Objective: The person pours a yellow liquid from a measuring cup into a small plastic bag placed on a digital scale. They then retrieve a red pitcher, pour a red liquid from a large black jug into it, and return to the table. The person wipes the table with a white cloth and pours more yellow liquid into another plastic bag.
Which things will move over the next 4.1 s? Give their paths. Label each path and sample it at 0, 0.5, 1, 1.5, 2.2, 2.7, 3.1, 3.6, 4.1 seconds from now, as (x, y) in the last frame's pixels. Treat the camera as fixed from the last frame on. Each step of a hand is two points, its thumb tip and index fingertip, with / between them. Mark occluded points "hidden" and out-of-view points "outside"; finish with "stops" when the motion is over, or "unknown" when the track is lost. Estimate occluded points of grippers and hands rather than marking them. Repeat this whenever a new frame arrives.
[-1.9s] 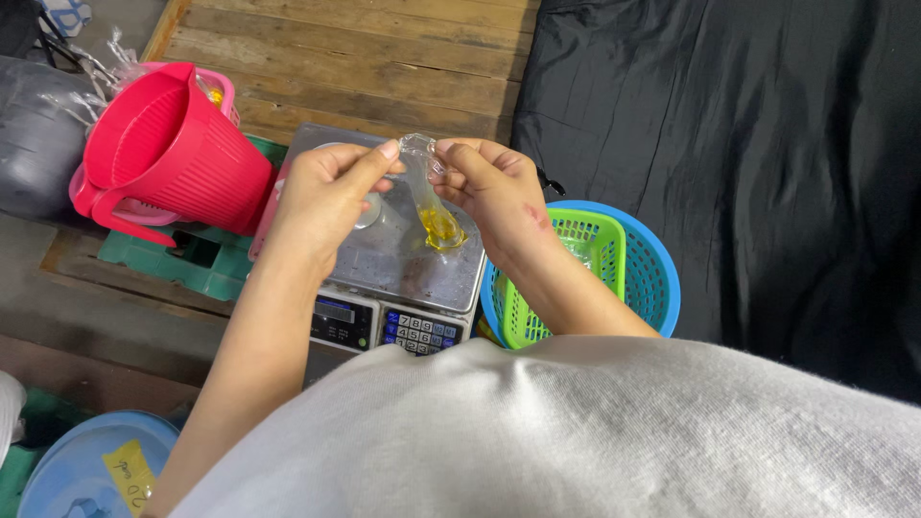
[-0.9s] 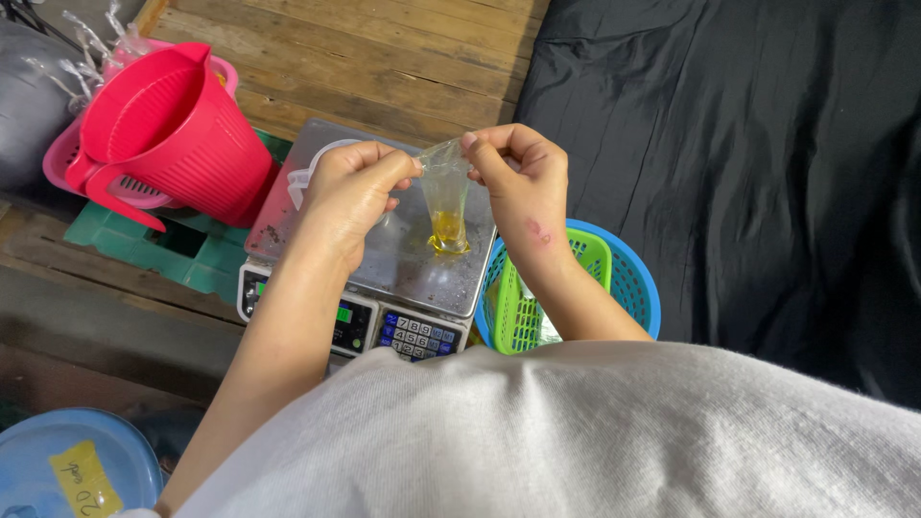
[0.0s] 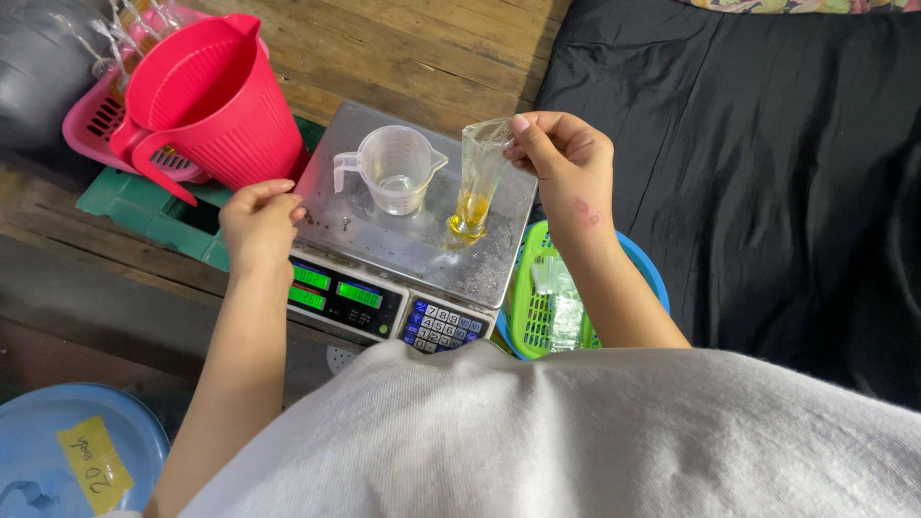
small clear plastic bag: (478, 180) (462, 186) (457, 165) (414, 162) (368, 50) (410, 154) (422, 227) (432, 206) (448, 149)
left hand: (295, 198)/(290, 184) (246, 227)/(237, 215) (283, 214)/(283, 203) (376, 227)/(377, 193) (372, 212)/(337, 151) (422, 229)/(423, 212) (432, 247)/(438, 247) (435, 174)/(448, 182) (444, 151)/(459, 141)
right hand: (522, 119)/(515, 125) (512, 124)/(504, 130) (513, 105)/(502, 114) (476, 85)/(462, 95) outside (471, 45)/(459, 51) (445, 117)/(444, 125) (439, 117)/(433, 110) (433, 167)/(449, 118)

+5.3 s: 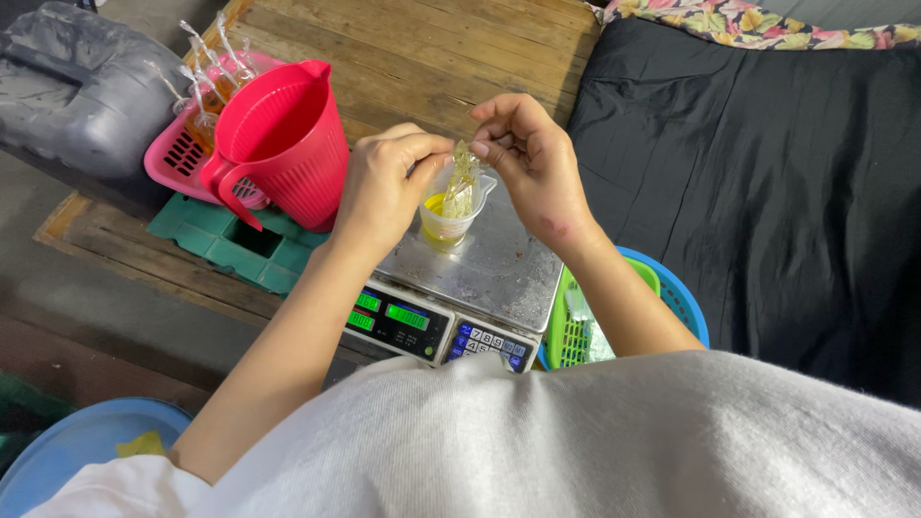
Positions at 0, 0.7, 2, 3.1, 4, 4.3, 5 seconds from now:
small clear plastic bag: (459, 180) (435, 169) (441, 164) (413, 176) (401, 173) (397, 175) (388, 152)
left hand: (446, 157)/(448, 142) (430, 150)/(432, 155) (434, 153)/(432, 154) (395, 141)/(410, 148) (368, 127)/(388, 137) (359, 125)/(382, 132) (330, 81)/(356, 90)
right hand: (474, 148)/(475, 115) (436, 177)/(427, 188) (441, 164)/(426, 178) (423, 188)/(412, 190) (422, 202)/(414, 208) (424, 207)/(418, 210) (429, 200)/(429, 216)

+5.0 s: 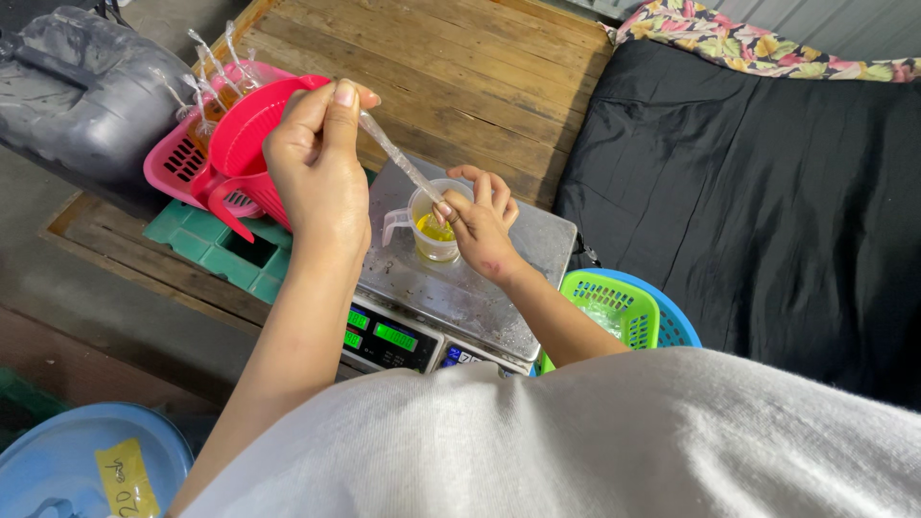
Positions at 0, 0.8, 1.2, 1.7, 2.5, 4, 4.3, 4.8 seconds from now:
small clear plastic bag: (400, 158) (391, 152) (390, 151) (397, 151) (405, 174) (673, 340) (661, 322) (652, 323)
left hand: (345, 88)/(370, 97) (321, 68)/(349, 75) (317, 66)/(344, 73) (327, 70)/(357, 75) (345, 141)/(362, 127) (669, 351)/(668, 345) (601, 361)/(602, 357) (593, 349)/(591, 344)
right hand: (439, 207)/(439, 223) (440, 210)/(440, 229) (434, 209)/(444, 226) (437, 208)/(450, 226) (450, 215)/(458, 208) (670, 396)/(664, 414) (653, 383)/(666, 407) (631, 344)/(635, 358)

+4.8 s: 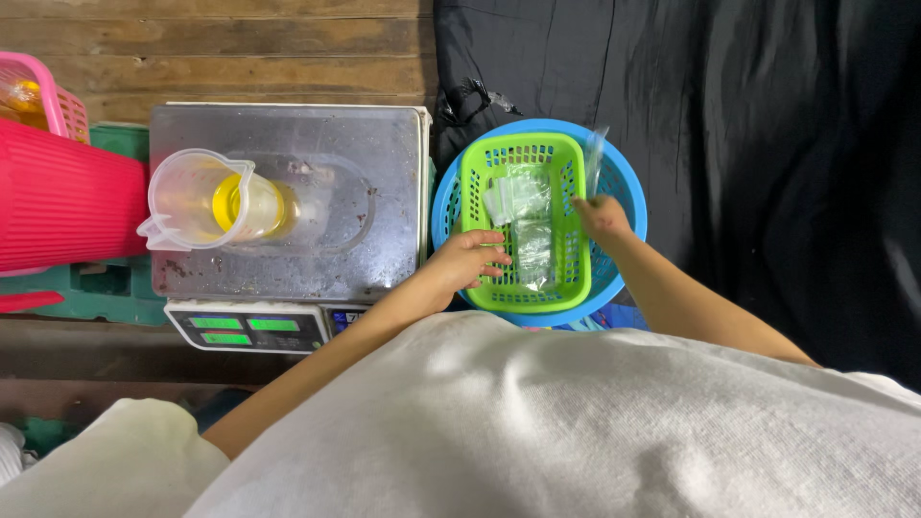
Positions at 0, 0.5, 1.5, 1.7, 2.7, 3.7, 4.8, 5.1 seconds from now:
left hand: (500, 254)/(504, 242) (504, 223)/(507, 216) (499, 220)/(502, 214) (493, 224)/(495, 217) (504, 209)/(504, 208) (518, 180)/(518, 178) (500, 190)/(502, 186) (501, 190)/(502, 187)
right hand: (573, 200)/(585, 210) (602, 116)/(608, 132) (617, 120)/(621, 124) (631, 136)/(635, 132) (606, 148)/(625, 139) (689, 140)/(690, 141) (695, 130)/(690, 137) (682, 142)/(687, 146)

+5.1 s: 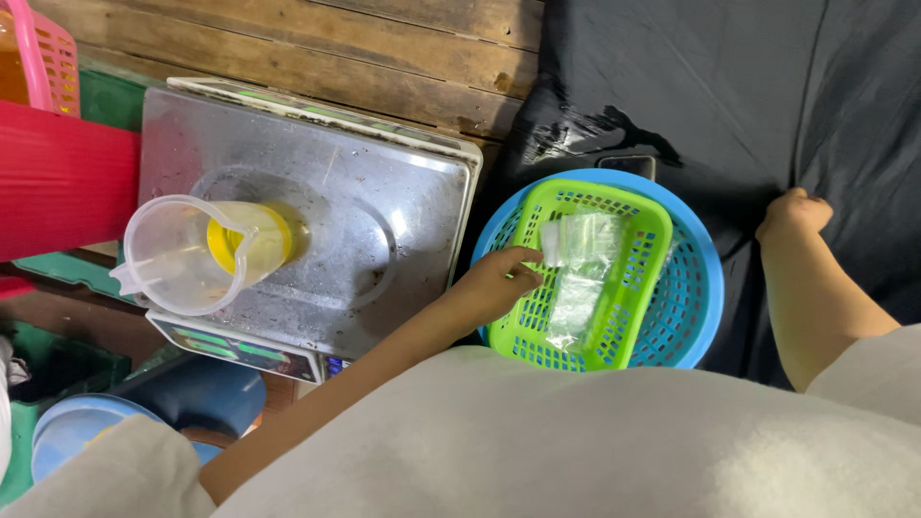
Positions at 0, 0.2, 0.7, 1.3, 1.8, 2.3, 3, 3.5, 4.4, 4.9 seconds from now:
red plastic pitcher: (65, 181) (65, 181) (65, 181) (65, 181) (65, 181) (65, 181) (65, 181) (65, 181) (65, 181) (11, 84)
left hand: (539, 281)/(542, 262) (534, 279)/(535, 258) (543, 286)/(544, 268) (550, 287)/(553, 260) (455, 359)/(465, 310) (214, 512)/(237, 445) outside/(106, 501) (48, 504)/(87, 480) outside outside
right hand: (785, 200)/(789, 202) (788, 241)/(811, 226) (754, 186)/(761, 191) (709, 134)/(719, 117) (451, 217)/(441, 221) outside/(104, 502) outside outside/(58, 481) outside outside

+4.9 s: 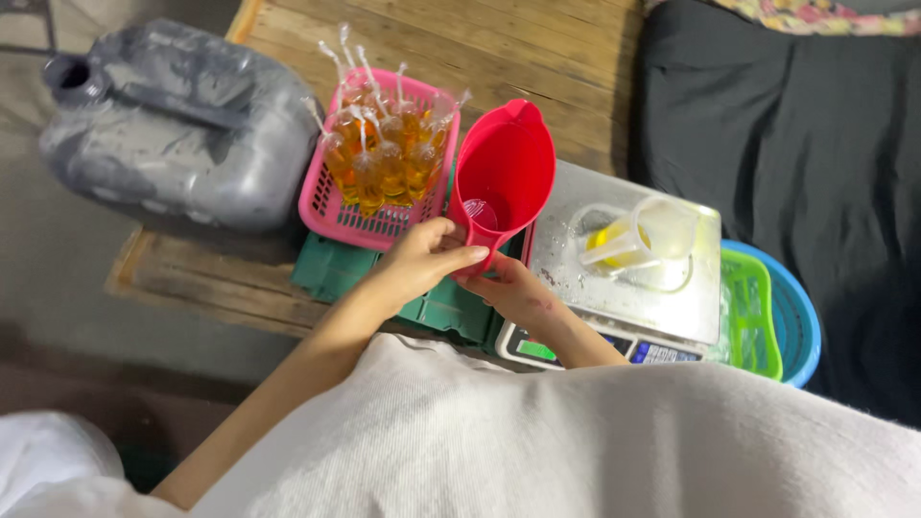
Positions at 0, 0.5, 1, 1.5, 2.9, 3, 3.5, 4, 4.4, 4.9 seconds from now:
red plastic pitcher: (502, 180) (512, 217) (240, 248) outside outside outside (5, 153) outside outside outside
left hand: (481, 252)/(477, 242) (478, 219)/(480, 230) (166, 213)/(187, 243) outside outside outside outside outside outside outside
right hand: (465, 280)/(459, 272) (477, 266)/(485, 263) (287, 295)/(260, 283) (63, 168)/(77, 174) (197, 140)/(237, 163) (196, 137)/(236, 160) (184, 111)/(243, 138) (140, 90)/(183, 134) (132, 75)/(160, 125) (122, 55)/(153, 112)

